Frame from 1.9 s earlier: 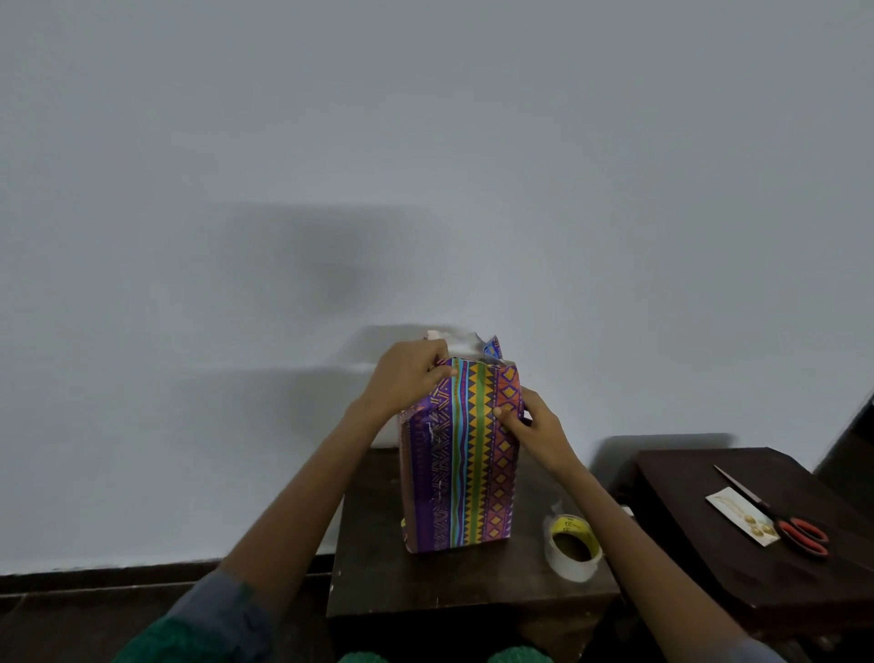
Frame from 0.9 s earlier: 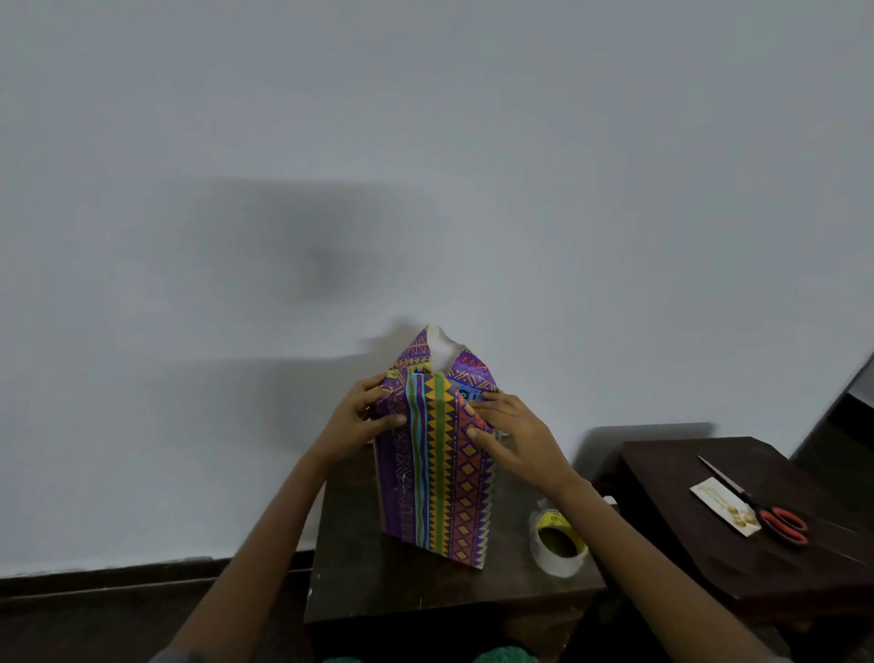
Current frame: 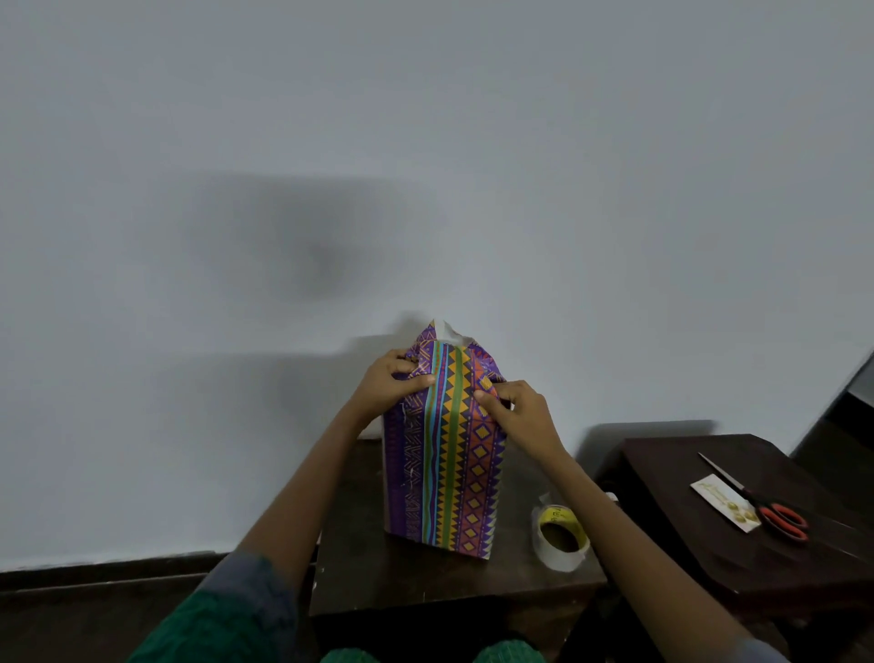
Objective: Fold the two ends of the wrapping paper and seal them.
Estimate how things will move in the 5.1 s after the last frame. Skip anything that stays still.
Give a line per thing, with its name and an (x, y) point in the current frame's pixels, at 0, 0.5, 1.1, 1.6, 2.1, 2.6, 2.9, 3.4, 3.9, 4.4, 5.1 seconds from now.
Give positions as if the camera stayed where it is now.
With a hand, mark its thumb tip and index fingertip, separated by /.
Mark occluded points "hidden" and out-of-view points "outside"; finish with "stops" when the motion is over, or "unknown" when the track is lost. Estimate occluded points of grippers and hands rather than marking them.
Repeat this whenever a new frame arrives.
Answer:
left hand: (434, 382)/(432, 379) (441, 397)/(426, 398) (433, 382)/(427, 387) (431, 364)/(424, 375) (431, 366)/(427, 393) (431, 375)/(425, 378) (445, 373)/(433, 369) (438, 372)/(438, 393) (448, 383)/(398, 346) (479, 351)/(455, 339) (418, 310)/(417, 308)
right hand: (478, 391)/(481, 411) (466, 397)/(501, 356) (470, 382)/(492, 365) (472, 386)/(495, 366) (474, 392)/(498, 375) (475, 392)/(501, 372) (477, 388)/(507, 374) (489, 380)/(493, 399) (481, 389)/(489, 404) (480, 393)/(514, 374) (479, 400)/(489, 402)

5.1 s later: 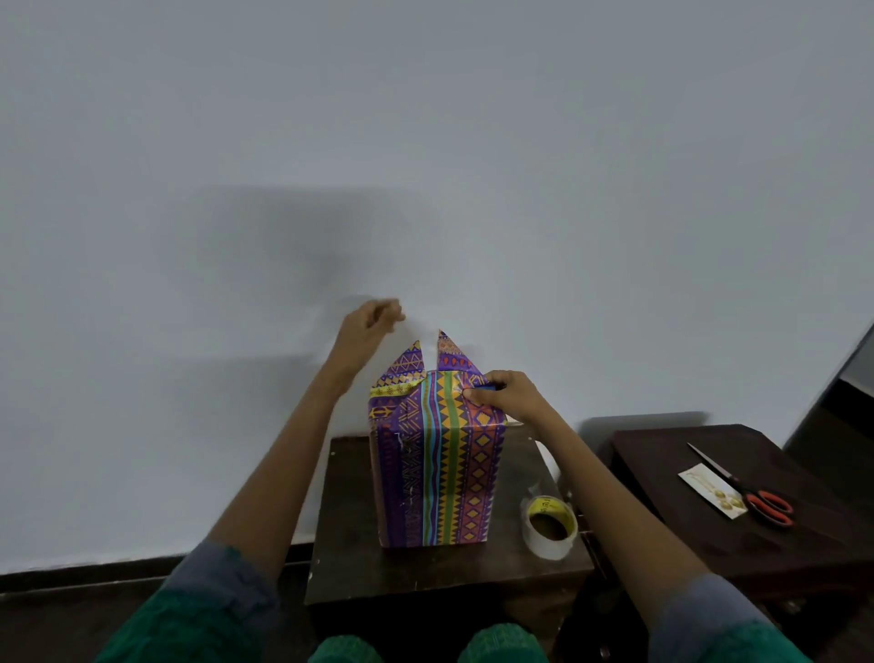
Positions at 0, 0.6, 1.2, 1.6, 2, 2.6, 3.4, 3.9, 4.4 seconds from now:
left hand: (400, 308)/(401, 306) (425, 392)/(417, 386) (428, 369)/(397, 356) (422, 368)/(409, 368) (415, 375)/(418, 370) (430, 376)/(411, 400) (440, 400)/(440, 391) (443, 405)/(444, 389) (429, 396)/(380, 368)
right hand: (462, 394)/(472, 395) (461, 393)/(459, 391) (460, 384)/(482, 370) (462, 359)/(476, 358) (458, 382)/(449, 373) (451, 382)/(462, 405) (453, 384)/(458, 390) (454, 392)/(474, 366) (462, 395)/(457, 388)

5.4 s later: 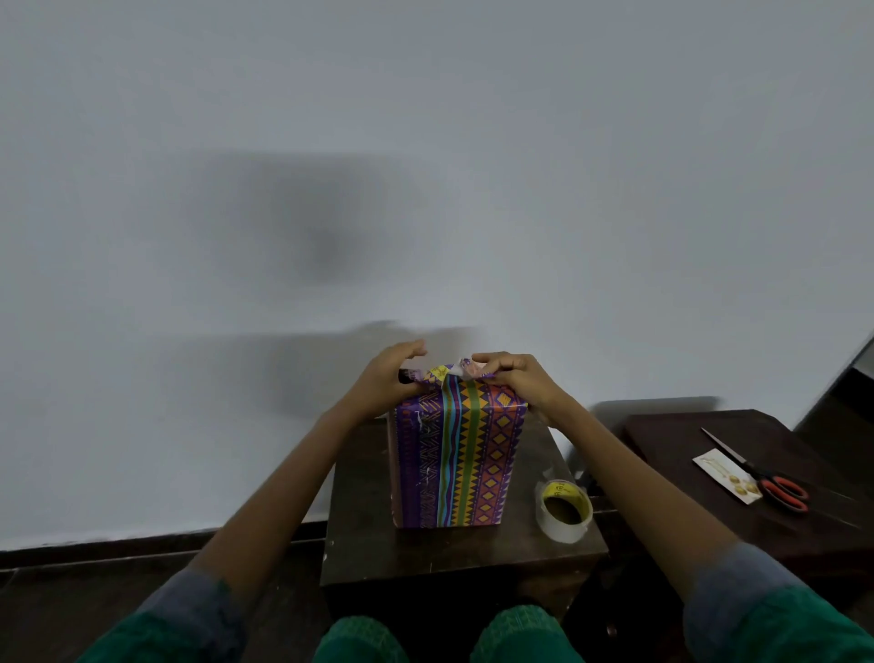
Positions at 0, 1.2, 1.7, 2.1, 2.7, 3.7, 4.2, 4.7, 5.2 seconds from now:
left hand: (429, 386)/(424, 348) (439, 419)/(434, 392) (434, 414)/(431, 405) (441, 411)/(432, 394) (425, 423)/(425, 391) (429, 409)/(431, 378) (415, 373)/(426, 365) (450, 378)/(428, 351) (438, 366)/(430, 367)
right hand: (484, 379)/(476, 380) (497, 379)/(475, 360) (492, 414)/(480, 365) (496, 413)/(481, 378) (495, 413)/(478, 383) (478, 401)/(466, 378) (492, 362)/(475, 362) (490, 361)/(474, 370) (459, 377)/(462, 353)

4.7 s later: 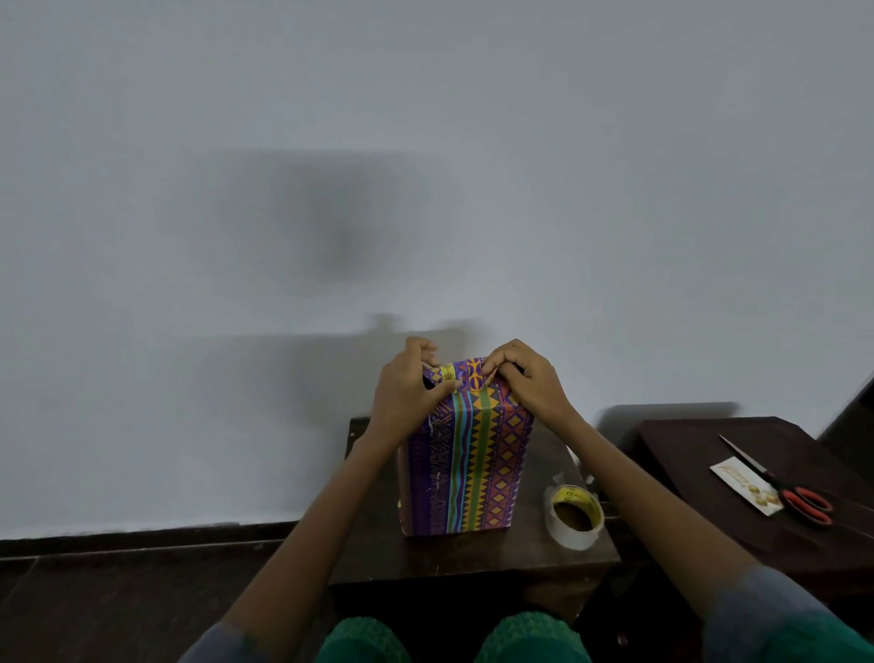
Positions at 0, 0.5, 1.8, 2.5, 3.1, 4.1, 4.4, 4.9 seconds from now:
left hand: (458, 379)/(436, 352) (446, 367)/(438, 368) (437, 373)/(443, 371) (478, 422)/(461, 403) (473, 409)/(487, 380) (502, 400)/(496, 390) (504, 403)/(497, 396) (420, 369)/(425, 362)
right hand: (499, 363)/(483, 372) (467, 379)/(471, 354) (489, 372)/(474, 370) (493, 383)/(480, 387) (533, 364)/(523, 360) (505, 371)/(506, 371) (514, 370)/(504, 367) (453, 386)/(451, 385)

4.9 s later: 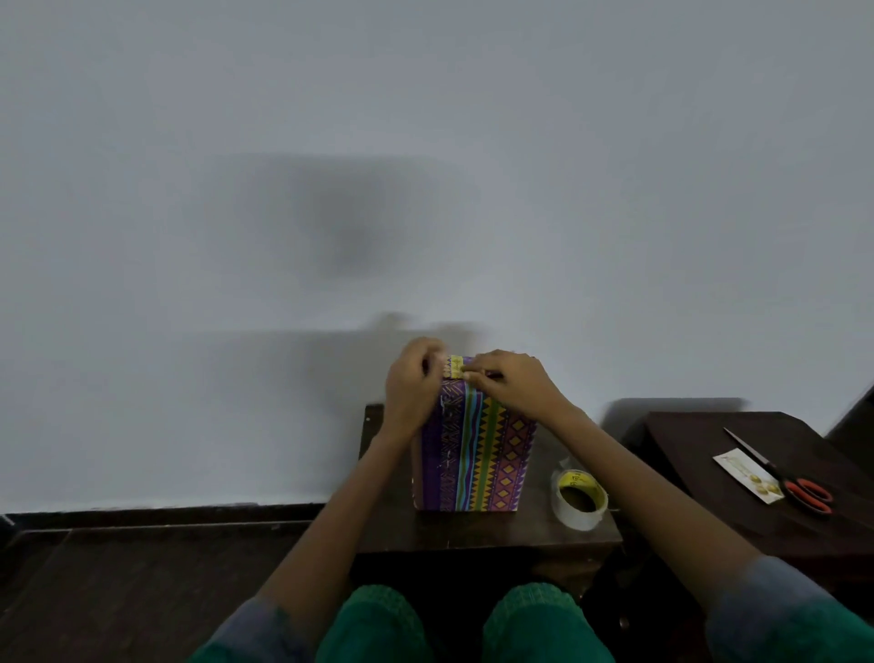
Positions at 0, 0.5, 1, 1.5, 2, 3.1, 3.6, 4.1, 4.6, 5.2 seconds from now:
box wrapped in colorful patterned paper: (471, 435) (471, 435) (472, 431) (473, 424) (475, 418) stops
clear tape roll with yellow core: (579, 499) (579, 499) (579, 499) (579, 499) (579, 499) (555, 476) (555, 489) (569, 495) (545, 484) (544, 486)
left hand: (437, 352)/(441, 346) (435, 366)/(434, 374) (461, 367)/(462, 365) (454, 351)/(458, 358) (454, 356)/(459, 351) stops
right hand: (467, 369)/(464, 369) (469, 395)/(462, 371) (472, 380)/(463, 367) (603, 477)/(593, 471) (565, 468)/(564, 470) (570, 457)/(576, 466) (582, 482)/(582, 479) (582, 467)/(582, 483) (570, 492)/(565, 497) (582, 495)/(566, 494)

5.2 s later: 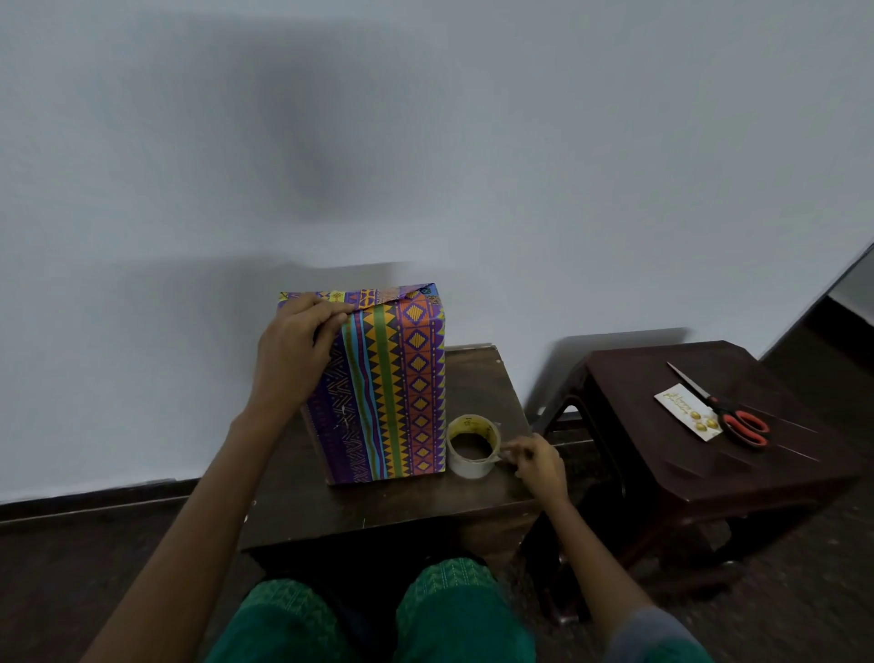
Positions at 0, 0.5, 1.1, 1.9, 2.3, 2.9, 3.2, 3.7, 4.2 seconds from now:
box wrapped in colorful patterned paper: (374, 384) (368, 389) (365, 395) (361, 396) stops
small piece of clear tape: (507, 451) (521, 405) (373, 236) (345, 276) (333, 279) (330, 279) (334, 284) (346, 304) (345, 312)
left hand: (338, 312)/(346, 305) (349, 317)/(366, 305) (340, 310)/(370, 303) (340, 271)/(336, 287) (328, 287)/(324, 289) (319, 284)/(314, 286) (329, 292)/(327, 295) (329, 314)/(331, 274) (320, 325)/(323, 306)
right hand: (516, 451)/(499, 452) (520, 394)/(533, 394) (372, 231)/(379, 255) (348, 269)/(370, 294) (345, 262)/(371, 289) (346, 291)/(344, 277) (349, 279)/(348, 282) (366, 295)/(361, 300) (366, 294)/(364, 300)

